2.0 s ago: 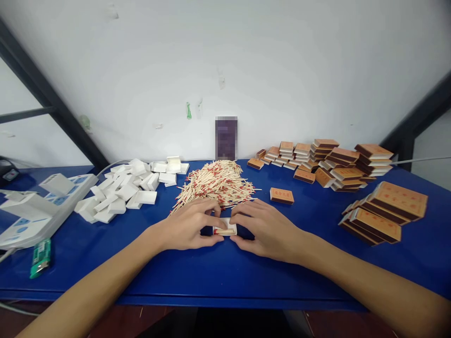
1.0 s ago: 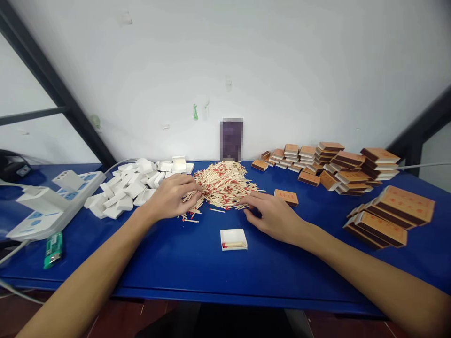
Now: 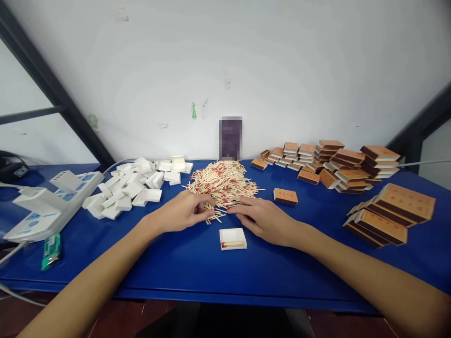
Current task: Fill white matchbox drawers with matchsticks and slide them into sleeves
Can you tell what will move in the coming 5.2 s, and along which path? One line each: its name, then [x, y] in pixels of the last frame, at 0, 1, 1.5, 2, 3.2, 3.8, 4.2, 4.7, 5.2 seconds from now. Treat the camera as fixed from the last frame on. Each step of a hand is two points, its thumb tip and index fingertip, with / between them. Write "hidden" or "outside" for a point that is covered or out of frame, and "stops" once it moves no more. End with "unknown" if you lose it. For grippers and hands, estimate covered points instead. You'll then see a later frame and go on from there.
small bunch of red-tipped matchsticks: hidden hidden hidden [233, 227] [231, 225] [231, 224] [231, 225] [231, 229] [228, 235]
left hand: [213, 213]/[215, 209] [209, 215]/[212, 217] [210, 214]/[211, 216] [224, 226]/[226, 230] [220, 225]/[219, 225] [207, 209]/[212, 213] [205, 217]/[209, 215] [205, 215]/[208, 219] [219, 218]/[219, 221]
right hand: [240, 215]/[228, 215] [234, 217]/[233, 218] [237, 212]/[239, 217] [247, 219]/[246, 221] [246, 217]/[247, 222] [232, 228]/[239, 223] [235, 228]/[238, 229] [235, 232]/[237, 233] [234, 238]/[235, 238]

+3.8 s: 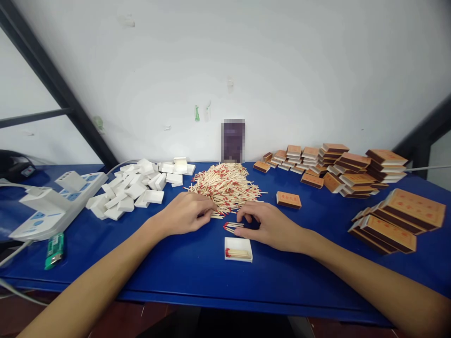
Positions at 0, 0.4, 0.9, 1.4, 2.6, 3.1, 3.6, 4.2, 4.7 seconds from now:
small bunch of red-tipped matchsticks: [233, 227] [233, 228] [232, 233] [230, 238] stops
left hand: [209, 211]/[214, 216] [207, 219]/[211, 218] [207, 217]/[209, 222] [220, 220]/[221, 224] [214, 225]/[226, 225] [199, 206]/[195, 214] [203, 209]/[202, 213] [223, 212]/[214, 221] [214, 219]/[218, 222]
right hand: [234, 231]/[241, 226] [237, 232]/[240, 232] [237, 235]/[239, 237] [236, 241]/[237, 242] [237, 226]/[234, 227] [237, 224]/[233, 227] [238, 224]/[234, 227] stops

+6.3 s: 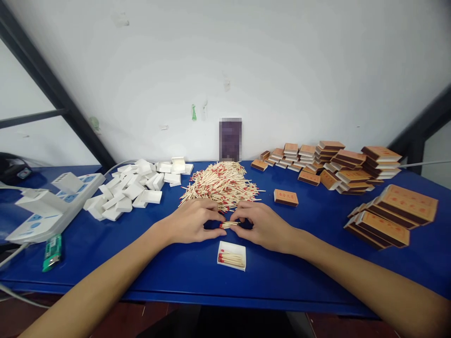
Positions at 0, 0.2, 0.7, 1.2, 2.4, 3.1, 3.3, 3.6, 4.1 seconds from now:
small bunch of red-tipped matchsticks: [228, 225] [230, 224] [229, 225] [230, 224] [229, 222] [230, 220] [231, 242] [231, 253] [232, 253]
left hand: [226, 233]/[225, 224] [225, 227]/[224, 225] [226, 227]/[224, 225] [225, 226]/[224, 226] [227, 225]/[225, 225] [225, 221]/[224, 224] [222, 244]/[223, 243] [220, 259]/[224, 252] [223, 264]/[226, 251]
right hand: [232, 227]/[231, 226] [233, 226]/[232, 227] [232, 225]/[228, 228] [234, 227]/[229, 230] [236, 223]/[234, 229] [236, 223]/[231, 227] [237, 242]/[230, 247] [241, 256]/[240, 263] [234, 255]/[238, 261]

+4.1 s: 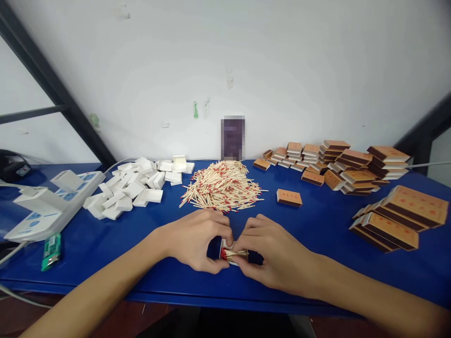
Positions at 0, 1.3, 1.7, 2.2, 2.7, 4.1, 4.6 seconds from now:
white matchbox drawer: [233, 253] [240, 246] [239, 254] stops
small bunch of red-tipped matchsticks: hidden hidden hidden hidden [231, 218] [234, 229] [236, 232]
left hand: [225, 265]/[229, 251] [233, 266]/[231, 244] [236, 262]/[229, 242] [216, 213]/[219, 210] [222, 215]/[228, 216] [221, 214]/[222, 215] [227, 217]/[233, 216]
right hand: [237, 256]/[241, 262] [252, 224]/[253, 235] [246, 213]/[243, 215] [239, 218]/[232, 215] [239, 219]/[232, 220] [243, 228]/[246, 232] [234, 236]/[237, 233]

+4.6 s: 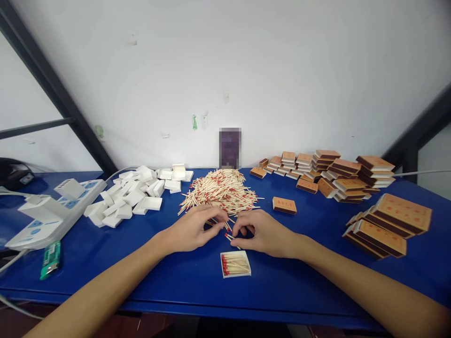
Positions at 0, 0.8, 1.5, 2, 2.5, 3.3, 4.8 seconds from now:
left hand: [224, 225]/[230, 224] [223, 239]/[224, 239] [215, 223]/[216, 226] [216, 223]/[220, 222] [220, 225]/[222, 229] [214, 231]/[227, 236] [219, 237]/[229, 242]
right hand: [231, 244]/[235, 240] [235, 243]/[234, 242] [237, 236]/[239, 241] [239, 227]/[237, 231] [238, 239]/[238, 243] [241, 239]/[239, 243] [236, 236]/[241, 238]

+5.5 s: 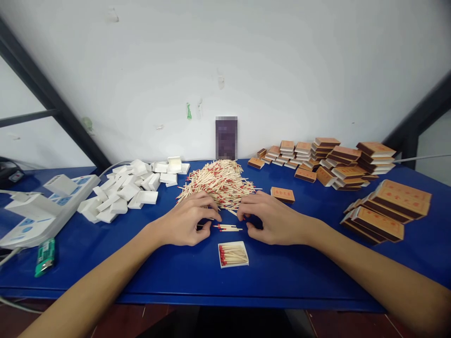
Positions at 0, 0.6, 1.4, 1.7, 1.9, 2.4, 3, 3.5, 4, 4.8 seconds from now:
left hand: [209, 223]/[221, 225] [215, 226]/[222, 226] [204, 227]/[205, 220] [202, 213]/[206, 213] [199, 205]/[203, 209] [202, 217]/[204, 219] [213, 218]/[214, 221] [202, 223]/[204, 227] [202, 239]/[199, 235] [219, 207]/[225, 195]
right hand: [250, 225]/[244, 226] [241, 224]/[236, 227] [238, 223]/[237, 227] [245, 216]/[229, 222] [245, 217]/[231, 224] [237, 218]/[237, 221] [231, 216]/[226, 219] [237, 217]/[233, 221] [237, 221]/[233, 224] [229, 216]/[225, 215]

